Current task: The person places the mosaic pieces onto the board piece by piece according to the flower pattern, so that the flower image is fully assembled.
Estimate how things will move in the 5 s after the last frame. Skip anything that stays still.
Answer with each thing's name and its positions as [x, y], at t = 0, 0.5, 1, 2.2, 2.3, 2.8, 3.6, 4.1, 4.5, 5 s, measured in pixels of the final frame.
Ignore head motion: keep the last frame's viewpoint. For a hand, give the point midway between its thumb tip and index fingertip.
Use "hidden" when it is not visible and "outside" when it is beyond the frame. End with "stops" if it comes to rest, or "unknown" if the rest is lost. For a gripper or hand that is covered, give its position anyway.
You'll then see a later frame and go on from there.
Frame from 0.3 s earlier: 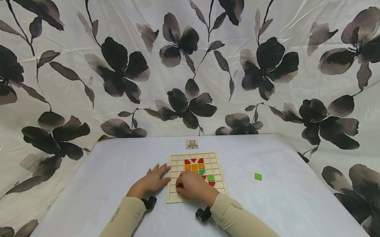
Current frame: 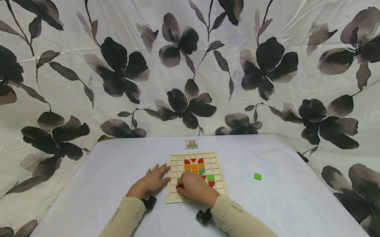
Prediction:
right hand: [172, 187] [176, 185] [184, 179] [183, 180] [182, 179] [182, 177] [196, 177] [198, 177] [196, 177] [195, 176]

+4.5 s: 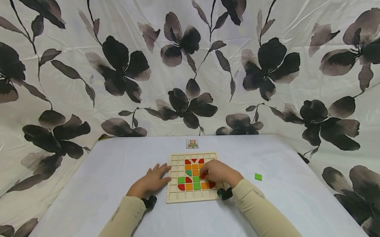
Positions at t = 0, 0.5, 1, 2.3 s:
green square mosaic piece: [258, 177] [258, 177] [258, 177] [200, 193]
right hand: [197, 177] [195, 176] [197, 177] [192, 195]

